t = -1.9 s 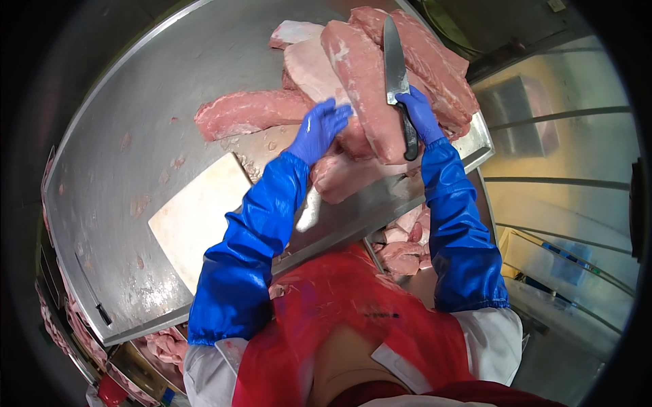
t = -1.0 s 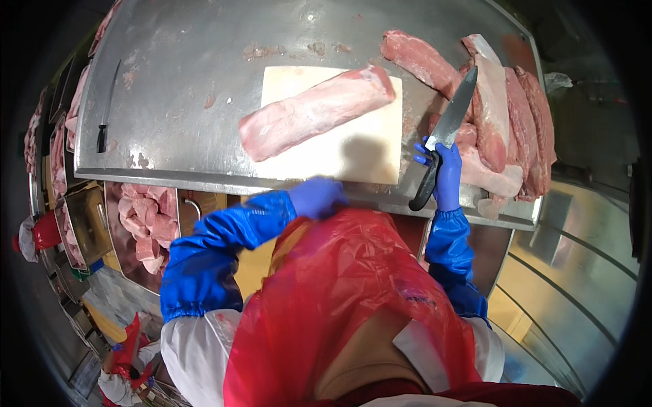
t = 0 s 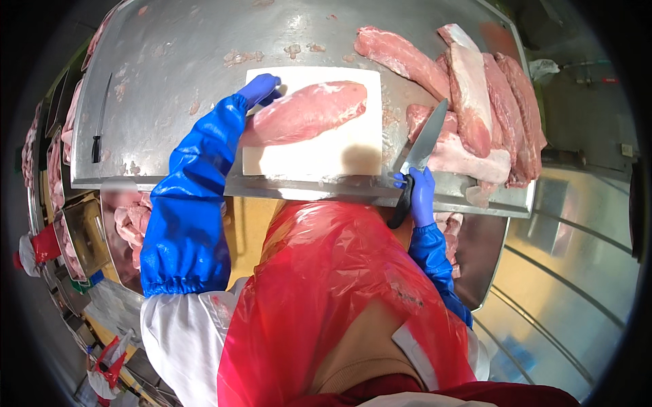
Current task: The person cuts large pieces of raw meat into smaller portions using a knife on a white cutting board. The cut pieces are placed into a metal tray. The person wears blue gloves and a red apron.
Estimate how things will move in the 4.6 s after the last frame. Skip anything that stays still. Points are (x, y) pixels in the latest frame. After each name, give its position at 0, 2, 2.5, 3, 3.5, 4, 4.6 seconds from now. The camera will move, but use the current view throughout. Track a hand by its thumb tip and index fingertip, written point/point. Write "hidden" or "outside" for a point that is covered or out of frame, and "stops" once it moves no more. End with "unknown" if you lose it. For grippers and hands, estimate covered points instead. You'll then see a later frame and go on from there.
large black-handled knife: (420, 158) (342, 85) (438, 155) (394, 119) (412, 141) (403, 137) (433, 150)
raw pork loin: (306, 112) (326, 99) stops
cut pork loin portion: hidden (401, 130) (354, 121) (371, 127) (361, 123) (377, 136) (408, 165)
left hand: (281, 83)/(284, 88) (345, 103)/(383, 104) (328, 130)/(341, 122) (351, 122)/(353, 113) (340, 125)/(340, 105) (360, 129)/(356, 115) (399, 146)/(405, 142)
right hand: (411, 169)/(409, 160) (351, 182)/(355, 166) (426, 181)/(424, 182) (388, 131)/(386, 125) (408, 145)/(403, 141) (398, 138)/(394, 134) (435, 169)/(430, 158)

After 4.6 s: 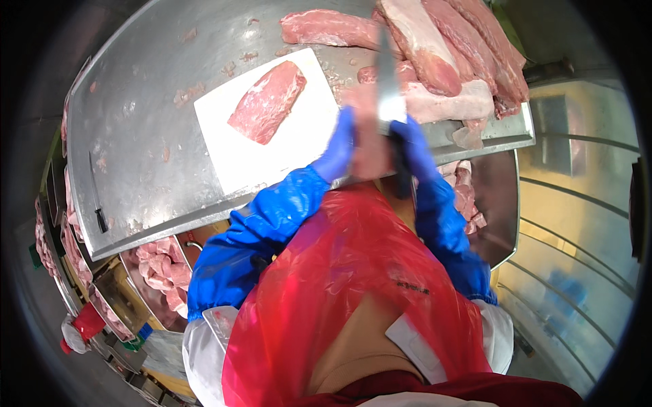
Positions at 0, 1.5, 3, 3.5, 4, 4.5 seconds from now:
large black-handled knife: (391, 107) (366, 115) (264, 88) (304, 113) (257, 118) (212, 139)
raw pork loin: (267, 102) (258, 132) (264, 136) (271, 144) (218, 194) (159, 341)
left hand: (352, 117)/(360, 110) (253, 105)/(232, 83) (263, 148)/(261, 126) (273, 156)/(255, 129) (216, 212)/(223, 194) (173, 333)/(171, 322)
right hand: (399, 126)/(392, 117) (370, 127)/(362, 123) (265, 94)/(263, 91) (301, 118)/(299, 114) (257, 125)/(251, 122) (214, 138)/(213, 143)

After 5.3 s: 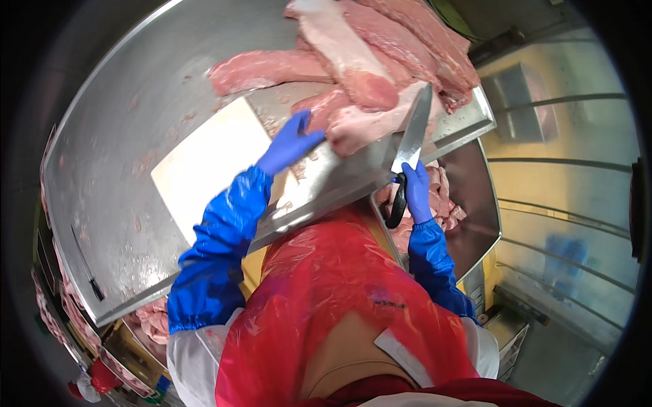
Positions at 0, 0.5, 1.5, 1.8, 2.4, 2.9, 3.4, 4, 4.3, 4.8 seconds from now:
large black-handled knife: (410, 153) (434, 154) (306, 127) (219, 168) (228, 169) (280, 130) (461, 179) (398, 122) (282, 125) (248, 170)
raw pork loin: (344, 53) (356, 45) (200, 178) (201, 176) (204, 162) (232, 141) hidden hidden hidden hidden
cut pork loin portion: hidden hidden hidden hidden (232, 131) (264, 154) hidden hidden hidden hidden
raw pork loin: (375, 120) (375, 120) (375, 120) (375, 120) (375, 120) (375, 120) (375, 120) (372, 144) (220, 153) (198, 184)
left hand: (315, 127)/(308, 114) (350, 52)/(353, 45) (242, 224)/(231, 206) (207, 207)/(180, 182) (194, 183)/(177, 166) (225, 135)/(236, 134) (394, 158)/(394, 140) (357, 157)/(360, 146) (230, 183)/(230, 148) (211, 218)/(179, 202)
right hand: (402, 163)/(399, 155) (429, 166)/(426, 158) (307, 149)/(305, 147) (242, 190)/(243, 182) (247, 193)/(248, 182) (287, 146)/(283, 138) (453, 186)/(452, 178) (391, 140)/(388, 128) (286, 148)/(277, 137) (267, 188)/(271, 184)

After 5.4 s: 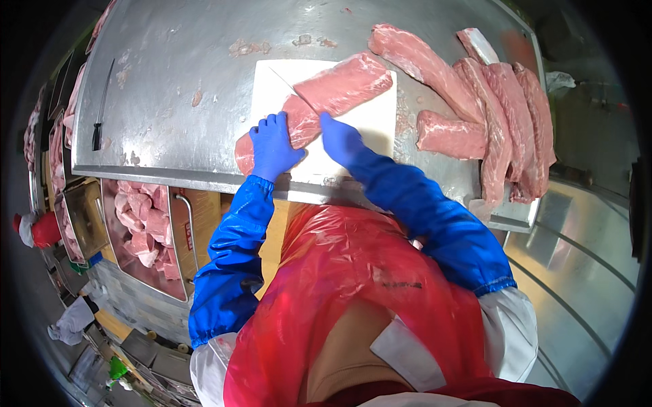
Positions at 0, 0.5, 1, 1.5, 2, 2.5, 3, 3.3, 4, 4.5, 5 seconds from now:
large black-handled knife: (309, 105) (417, 180) (422, 155) (351, 116) (401, 174) (441, 162) (395, 124) (440, 112) (415, 129) (410, 130) (413, 126)
raw pork loin: (311, 107) (253, 113) (253, 113) (253, 113) (233, 115) (351, 142) (349, 134) (353, 117) (337, 119) stops
cut pork loin portion: (348, 83) (350, 81) (248, 122) hidden hidden hidden hidden hidden hidden hidden hidden
left hand: (302, 150)/(283, 115) (349, 102)/(341, 61) (219, 134)/(228, 119) (173, 193)/(161, 186) (222, 104)/(236, 97) (278, 98)/(276, 83) (335, 123)/(334, 113) (295, 124)/(313, 93) (263, 114)/(260, 101) (252, 104)/(257, 100) (232, 109)/(232, 103)
right hand: (330, 130)/(329, 127) (420, 200)/(424, 201) (415, 171)/(415, 171) (345, 133)/(350, 135) (391, 186)/(391, 187) (428, 180)/(426, 179) (390, 132)/(386, 127) (436, 116)/(428, 103) (411, 133)/(407, 128) (404, 134)/(399, 133) (409, 132)/(403, 128)

